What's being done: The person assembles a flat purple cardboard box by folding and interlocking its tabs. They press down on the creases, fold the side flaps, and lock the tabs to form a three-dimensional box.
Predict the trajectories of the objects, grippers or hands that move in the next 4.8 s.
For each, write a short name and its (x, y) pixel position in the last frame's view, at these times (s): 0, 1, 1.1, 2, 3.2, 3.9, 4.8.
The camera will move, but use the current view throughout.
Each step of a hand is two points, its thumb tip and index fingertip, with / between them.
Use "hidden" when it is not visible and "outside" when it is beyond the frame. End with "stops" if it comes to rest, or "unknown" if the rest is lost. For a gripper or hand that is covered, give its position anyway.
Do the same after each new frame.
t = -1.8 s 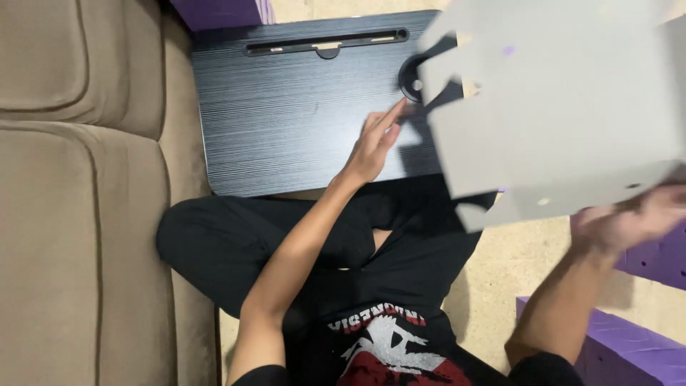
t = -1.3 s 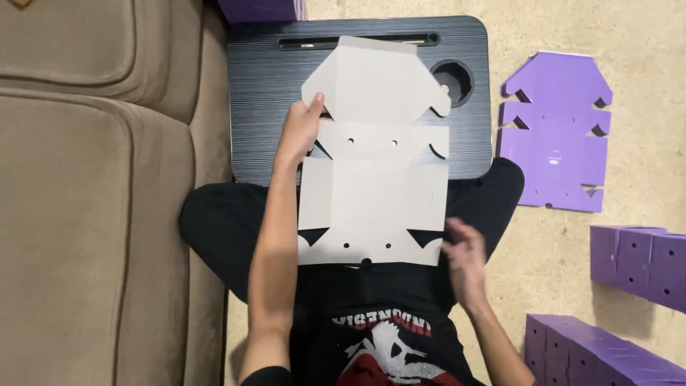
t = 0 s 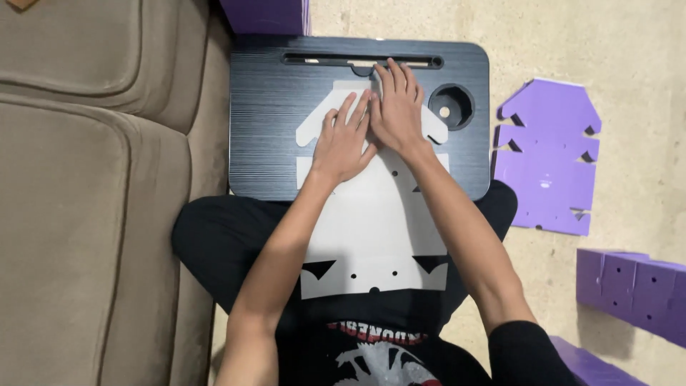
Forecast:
left hand: (375, 143)/(370, 107) (375, 145)/(372, 117) (376, 144)/(372, 117) (386, 151)/(376, 111) (375, 135)/(375, 90) (366, 129)/(359, 94) (359, 130)/(351, 90)
right hand: (376, 95)/(375, 71) (380, 100)/(374, 83) (380, 100)/(374, 82) (381, 103)/(377, 77) (373, 116)/(376, 88) (368, 110)/(371, 83) (354, 104)/(359, 83)

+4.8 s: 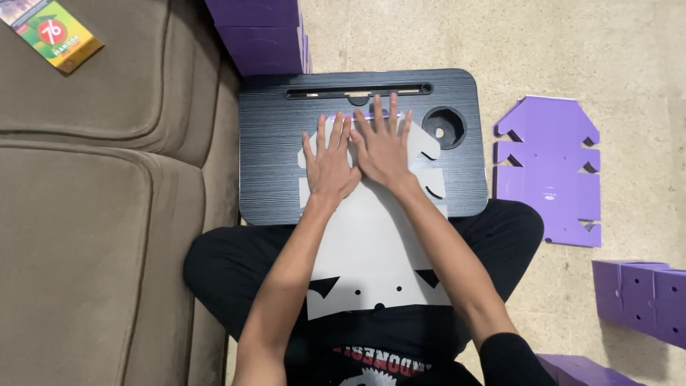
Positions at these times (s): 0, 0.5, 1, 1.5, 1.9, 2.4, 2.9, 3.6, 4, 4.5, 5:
left hand: (359, 154)/(349, 119) (356, 147)/(347, 118) (362, 152)/(351, 119) (363, 147)/(352, 118) (365, 148)/(353, 118) (387, 164)/(387, 143) (401, 153)/(393, 130) (406, 157)/(390, 130) (391, 145)/(388, 129) (375, 153)/(389, 129) (375, 153)/(390, 134)
right hand: (352, 131)/(356, 112) (387, 122)/(382, 116) (369, 121)/(374, 109) (386, 125)/(379, 119) (411, 128)/(399, 120) (444, 151)/(436, 141) (449, 160)/(436, 145) (439, 153)/(430, 149) (416, 174)/(406, 150) (403, 180)/(398, 155) (408, 155)/(416, 123)

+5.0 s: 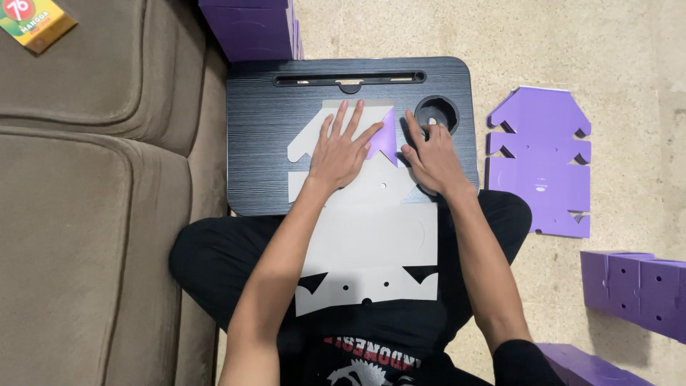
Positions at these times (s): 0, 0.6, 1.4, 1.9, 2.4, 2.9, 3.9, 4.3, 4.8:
left hand: (368, 142)/(383, 123) (375, 138)/(382, 121) (381, 139)/(389, 124) (381, 138)/(387, 124) (379, 135)/(386, 120) (380, 134)/(386, 118) stops
right hand: (402, 145)/(410, 113) (389, 129)/(393, 115) (389, 134)/(395, 118) (381, 140)/(392, 119) (382, 175)/(393, 150) (381, 185)/(395, 161) (390, 173)/(401, 165) (395, 120)/(400, 99) (395, 118)/(393, 96)

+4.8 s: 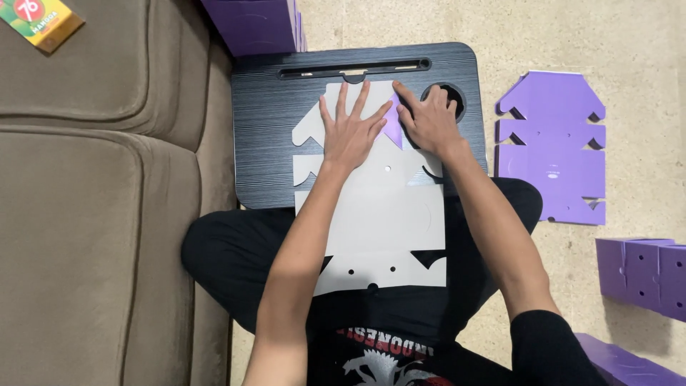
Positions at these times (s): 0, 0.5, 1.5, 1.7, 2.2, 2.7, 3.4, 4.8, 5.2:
left hand: (386, 119)/(392, 103) (386, 117)/(392, 103) (384, 115)/(392, 103) (384, 116)/(392, 103) (384, 117)/(391, 104) (380, 111)/(378, 88) (365, 108)/(370, 96) (338, 130)/(340, 116) (342, 146)/(339, 116)
right hand: (399, 107)/(396, 84) (391, 113)/(396, 92) (390, 157)/(400, 138) (389, 165)/(401, 147) (389, 170)/(401, 151) (372, 176)/(381, 161) (349, 145)/(360, 115) (354, 147)/(351, 131) (354, 147)/(353, 131)

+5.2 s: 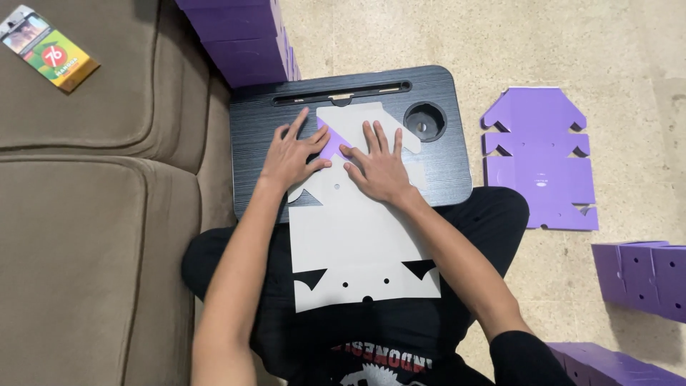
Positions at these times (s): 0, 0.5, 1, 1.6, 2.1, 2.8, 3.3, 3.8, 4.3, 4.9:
flat die-cut cardboard box blank, purple with a white inner side: (360, 200) (360, 200) (357, 202) (367, 183) (353, 185) stops
left hand: (333, 165)/(329, 137) (329, 151)/(328, 132) (328, 172)/(327, 131) (319, 148)/(313, 132) (297, 162)/(320, 144) (362, 179)/(364, 160) (361, 177)/(367, 152) (363, 175)/(366, 150) (359, 171)/(361, 158) (359, 172)/(364, 149)
right hand: (343, 164)/(342, 150) (343, 165)/(344, 153) (356, 154)/(355, 139) (401, 139)/(421, 115) (417, 157)/(394, 152) (327, 130)/(351, 83) (347, 136)/(373, 83) (347, 124)/(369, 79) (316, 133)/(337, 79) (369, 132)/(388, 87)

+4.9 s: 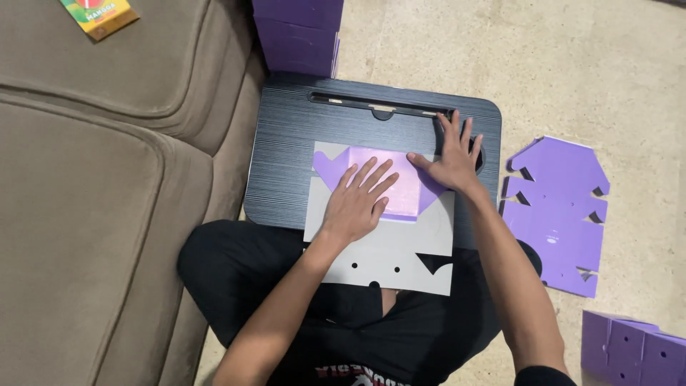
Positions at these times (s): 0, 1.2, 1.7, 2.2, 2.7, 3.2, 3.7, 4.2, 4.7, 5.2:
flat die-cut cardboard box blank, purple with a white inner side: (381, 207) (383, 207) (384, 208) (385, 208) (380, 208) (390, 197) (392, 197) (394, 200) (388, 196) (388, 198)
left hand: (389, 199)/(399, 174) (396, 207)/(373, 153) (398, 206)/(373, 152) (399, 209)/(376, 155) (381, 224)/(376, 157) (412, 122)/(408, 80) (423, 208)/(428, 187) (399, 172)/(402, 152) (405, 205)/(405, 169) (406, 210)/(414, 174)
right hand: (407, 157)/(438, 114) (401, 155)/(450, 116) (380, 151)/(419, 101) (432, 162)/(465, 122) (427, 236)/(469, 193) (433, 234)/(465, 191) (434, 232)/(466, 191) (424, 199)/(420, 175) (420, 173)/(429, 163) (425, 161)/(460, 131)

